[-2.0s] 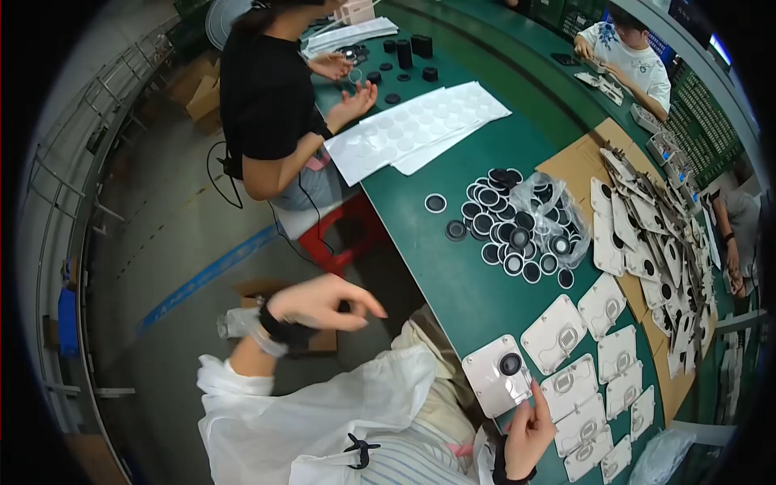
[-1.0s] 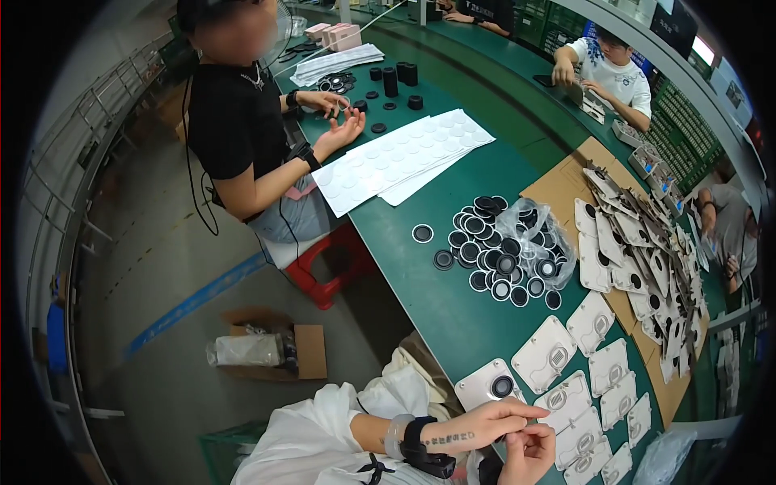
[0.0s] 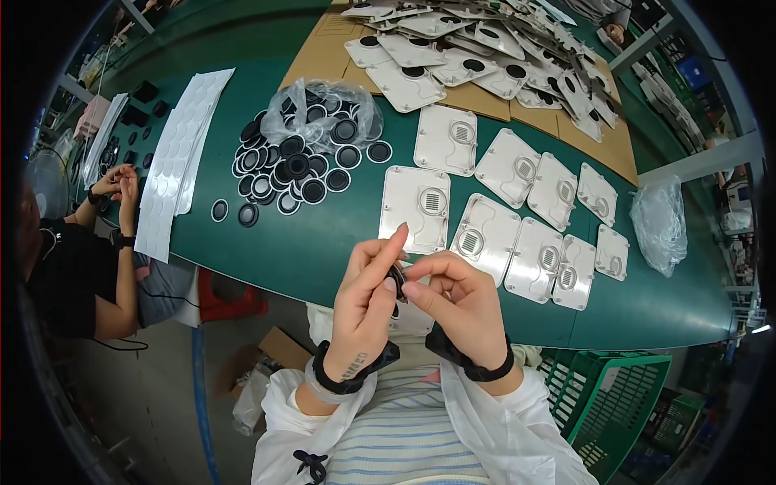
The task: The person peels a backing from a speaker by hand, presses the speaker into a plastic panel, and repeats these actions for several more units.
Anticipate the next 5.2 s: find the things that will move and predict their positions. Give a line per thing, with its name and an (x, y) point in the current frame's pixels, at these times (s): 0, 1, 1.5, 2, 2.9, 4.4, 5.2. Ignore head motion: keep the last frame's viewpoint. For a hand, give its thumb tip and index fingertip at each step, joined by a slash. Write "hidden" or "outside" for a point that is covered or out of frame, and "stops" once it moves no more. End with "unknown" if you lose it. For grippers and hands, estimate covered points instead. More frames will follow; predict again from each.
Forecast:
round black speaker: (398, 281) (437, 261) (452, 281) (452, 279) (440, 281) (422, 272) (421, 272)
small stack of black speakers: (392, 289) (399, 295) (409, 303) (413, 310) (407, 310) (386, 295) (398, 307)
left hand: (386, 282)/(403, 234) (425, 281)/(424, 275) (442, 299)/(437, 292) (446, 306)/(443, 295) (440, 301)/(437, 291) (421, 290)/(421, 286) (420, 285)/(420, 281)
right hand: (411, 294)/(411, 277) (456, 274)/(461, 275) (468, 298)/(464, 288) (464, 299)/(464, 286) (456, 292)/(455, 281) (446, 287)/(444, 274) (442, 284)/(439, 274)

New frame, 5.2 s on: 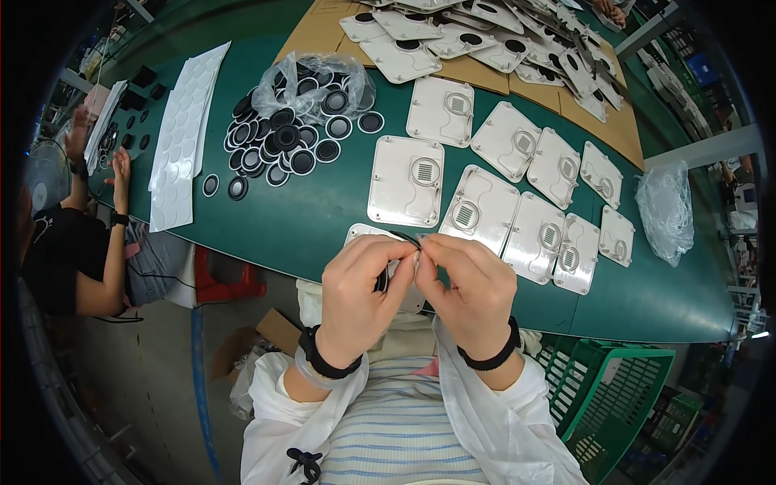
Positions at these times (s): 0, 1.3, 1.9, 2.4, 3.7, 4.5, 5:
round black speaker: (409, 240) (423, 263) (468, 274) (469, 216) (463, 219) (466, 215) (469, 219)
small stack of black speakers: (383, 278) (375, 282) hidden hidden hidden hidden (419, 262)
left hand: (408, 255)/(408, 250) (407, 276)/(410, 276) (450, 282)/(457, 288) (434, 279)/(448, 247) (439, 277)/(450, 249) (457, 248)/(453, 236) (388, 197)/(459, 210)
right hand: (432, 255)/(428, 242) (446, 274)/(450, 264) (477, 296)/(489, 291) (487, 217)/(488, 213) (470, 227)/(484, 207) (472, 211)/(486, 196) (445, 271)/(449, 257)

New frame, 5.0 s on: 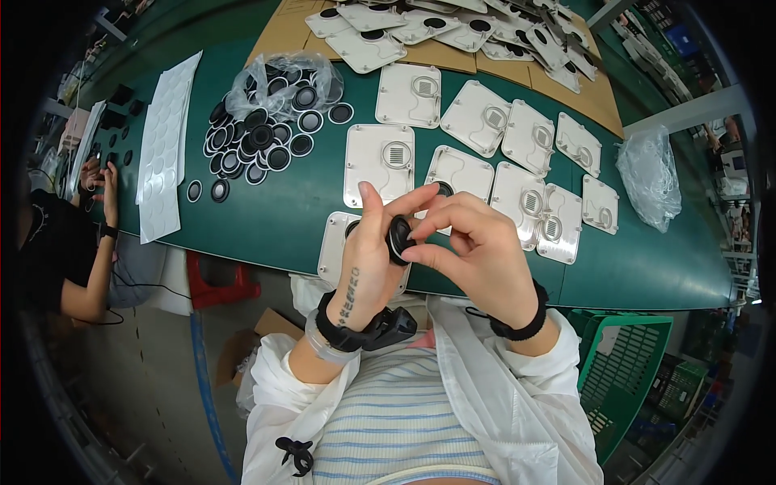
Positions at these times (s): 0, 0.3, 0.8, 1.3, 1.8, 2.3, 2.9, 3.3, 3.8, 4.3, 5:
round black speaker: (401, 239) (404, 245) (440, 212) (424, 230) (420, 223) (417, 223) (416, 219) (414, 207) (422, 211) (419, 222) (443, 258)
small stack of black speakers: (395, 241) (398, 250) (398, 252) (383, 258) (382, 254) (381, 250) (391, 252) (391, 244) (389, 251) (387, 257) (381, 251)
left hand: (358, 180)/(432, 188) (356, 191)/(426, 188) (437, 236)/(437, 233) (422, 245)/(423, 240) (419, 237)/(420, 235) (416, 236)/(415, 235) (417, 236)/(413, 229) (415, 227)/(412, 222) (421, 233)/(416, 228) (408, 243)/(404, 238) (428, 261)/(430, 262)
right hand: (420, 247)/(422, 233) (420, 254)/(423, 240) (464, 228)/(465, 219) (445, 243)/(441, 231) (440, 233)/(437, 223) (435, 236)/(434, 224) (432, 233)/(433, 221) (429, 222)/(430, 211) (441, 232)/(442, 222) (431, 228)/(433, 224) (460, 242)/(468, 227)

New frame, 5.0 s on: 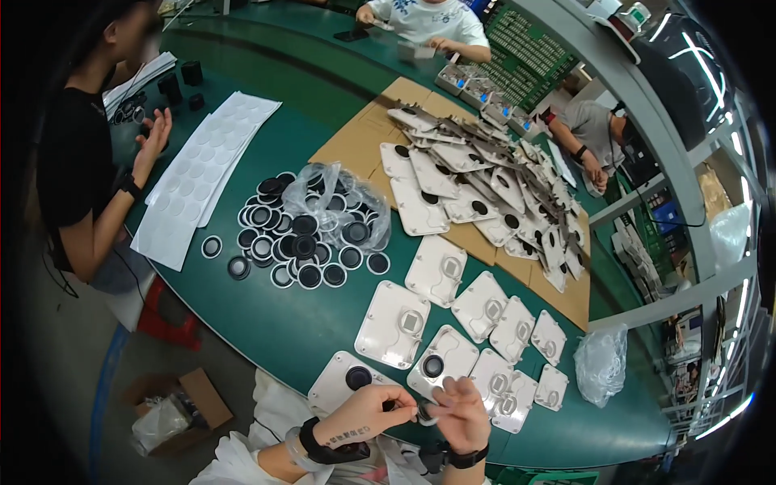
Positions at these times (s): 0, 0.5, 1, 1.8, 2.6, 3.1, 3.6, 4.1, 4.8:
round black speaker: (426, 411) (430, 391) (434, 317) (413, 315) (411, 316) (413, 321) stops
left hand: (413, 410)/(413, 411) (416, 396)/(418, 402) (387, 362)/(403, 338) (380, 363)/(392, 334) (386, 353)/(401, 325) (401, 349)/(400, 341) (403, 347)/(402, 341) (437, 309)/(424, 304) (472, 425)/(475, 416)
right hand: (443, 402)/(454, 393) (436, 406)/(443, 397) (447, 319)/(450, 315) (421, 312)/(426, 310) (418, 319)/(431, 306) (420, 314)/(434, 308) (416, 312)/(430, 309) (441, 296)/(447, 290) (508, 443)/(512, 434)

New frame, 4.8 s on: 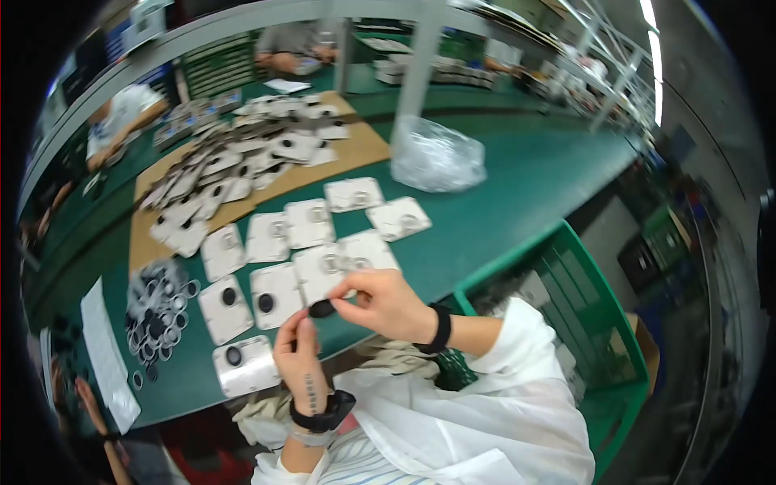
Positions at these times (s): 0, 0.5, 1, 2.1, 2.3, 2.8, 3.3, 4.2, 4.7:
round black speaker: (323, 308) (331, 311) (313, 284) (312, 286) (311, 287) (314, 286) (315, 287) (333, 288) (333, 283)
small stack of black speakers: hidden (333, 357) (302, 316) (299, 315) hidden hidden hidden hidden hidden
left hand: (306, 322)/(309, 314) (321, 325)/(330, 331) (318, 293)/(318, 291) (318, 296)/(315, 295) (318, 296)/(314, 292) (322, 297)/(318, 291) (323, 297)/(320, 294) (338, 296)/(335, 296) (338, 295)/(335, 294)
right hand: (340, 308)/(338, 298) (355, 330)/(348, 317) (330, 285)/(323, 276) (331, 290)/(322, 280) (332, 291)/(323, 280) (336, 290)/(327, 281) (335, 289)/(328, 282) (339, 280)/(335, 280) (342, 280)/(333, 275)

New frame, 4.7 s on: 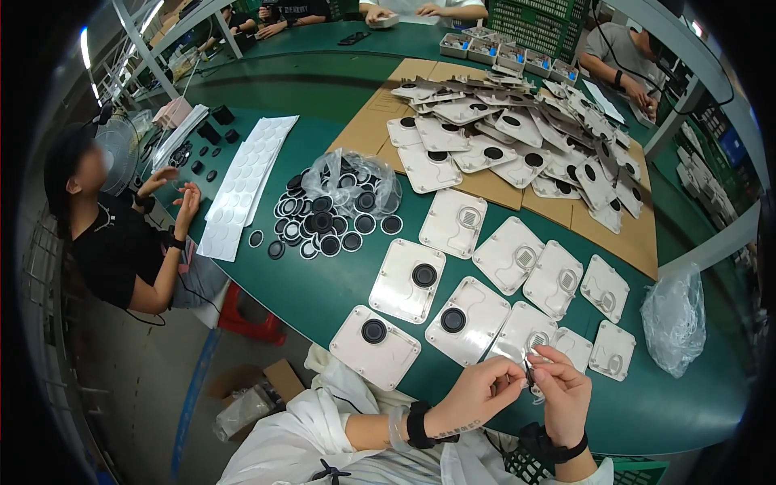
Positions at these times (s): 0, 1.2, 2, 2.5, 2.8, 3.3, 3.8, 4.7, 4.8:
round black speaker: (529, 370) (532, 368) (619, 372) (599, 339) (554, 360) stops
left hand: (521, 385)/(519, 380) (520, 369)/(525, 376) (526, 445)/(533, 435) (512, 450)/(518, 438) (519, 422)/(533, 396) (523, 413)/(535, 385) (517, 411)/(532, 386) (520, 407)/(526, 390) (521, 406)/(527, 390)
right hand: (537, 377)/(537, 366) (538, 381)/(544, 376) (629, 377)/(635, 378) (611, 345)/(612, 338) (564, 361)/(566, 359) (559, 363)/(562, 364) (559, 363)/(562, 361) (558, 365)/(570, 355) (558, 363)/(570, 354)

